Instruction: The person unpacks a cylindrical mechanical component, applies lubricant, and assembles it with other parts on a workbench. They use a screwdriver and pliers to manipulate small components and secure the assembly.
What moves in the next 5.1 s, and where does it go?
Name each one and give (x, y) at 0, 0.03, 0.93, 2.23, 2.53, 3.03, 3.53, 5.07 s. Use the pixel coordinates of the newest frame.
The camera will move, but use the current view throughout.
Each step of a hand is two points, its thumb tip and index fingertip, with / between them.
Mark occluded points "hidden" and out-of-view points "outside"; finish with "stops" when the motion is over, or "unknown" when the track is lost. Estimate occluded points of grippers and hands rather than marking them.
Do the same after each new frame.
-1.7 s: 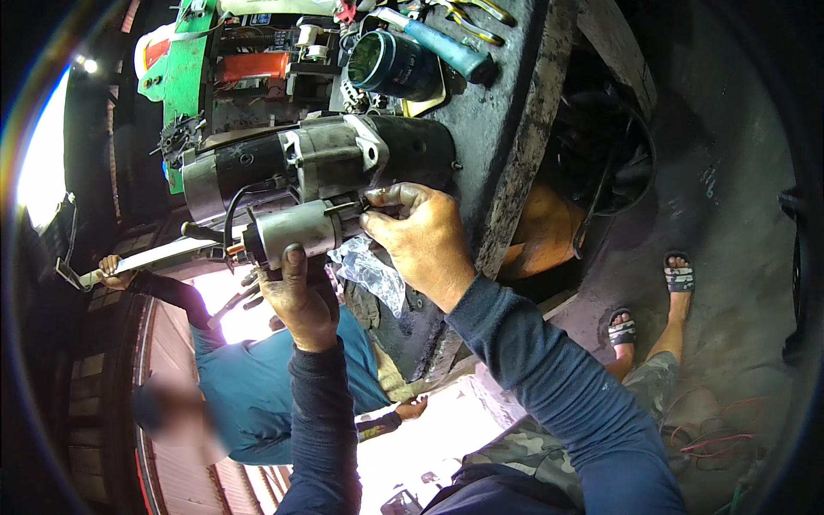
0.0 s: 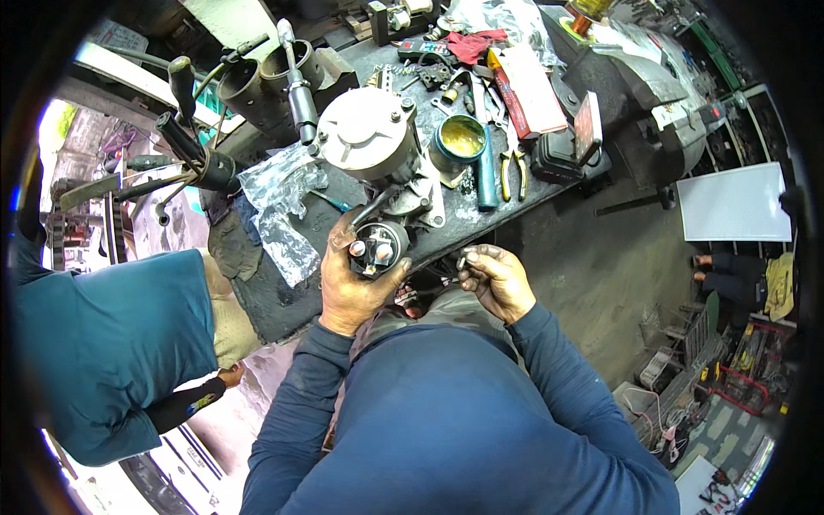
cylindrical starter solenoid: (379, 247) (379, 248) (339, 229) (324, 187) (318, 176) (317, 174) (317, 163) hidden
starter motor with silver end cap: (376, 148) (376, 148) (403, 148) (407, 135) (413, 138) (408, 139) (408, 139) hidden
small metal bolt: (461, 261) (462, 259) hidden (409, 273) (422, 279) (429, 272) (335, 358) hidden
left hand: (402, 266)/(365, 224) (404, 266)/(365, 224) (387, 244)/(358, 211) (363, 215)/(360, 184) (355, 205)/(350, 169) (347, 216)/(335, 149) (323, 389)/(327, 370) (190, 449)/(189, 448)
right hand: (472, 256)/(467, 255) (472, 252)/(467, 251) (439, 139)/(432, 130) (411, 265)/(409, 266) (426, 269)/(427, 270) (430, 265)/(429, 266) (333, 353)/(334, 345) (198, 309)/(200, 307)

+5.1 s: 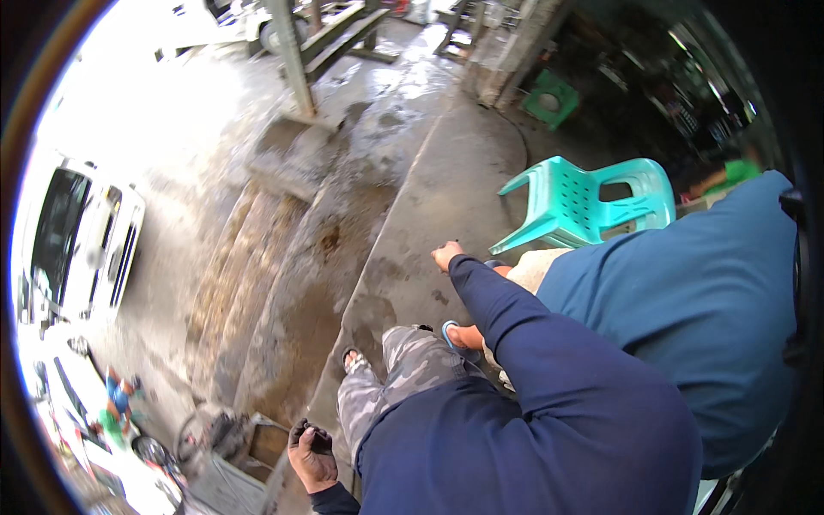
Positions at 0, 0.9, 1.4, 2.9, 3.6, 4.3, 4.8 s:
small metal bolt: hidden hidden (583, 72) hidden hidden (727, 199) hidden
left hand: (311, 429)/(303, 420) (468, 60)/(467, 60) (583, 75)/(583, 76) (623, 129)/(619, 128) (688, 148)/(687, 147) (728, 201)/(727, 201) (735, 222)/(733, 221)
right hand: (436, 266)/(436, 265) (524, 171)/(524, 180) (565, 155)/(566, 159) (663, 147)/(662, 150) (690, 191)/(688, 195) (712, 233)/(709, 234) (727, 246)/(724, 251)

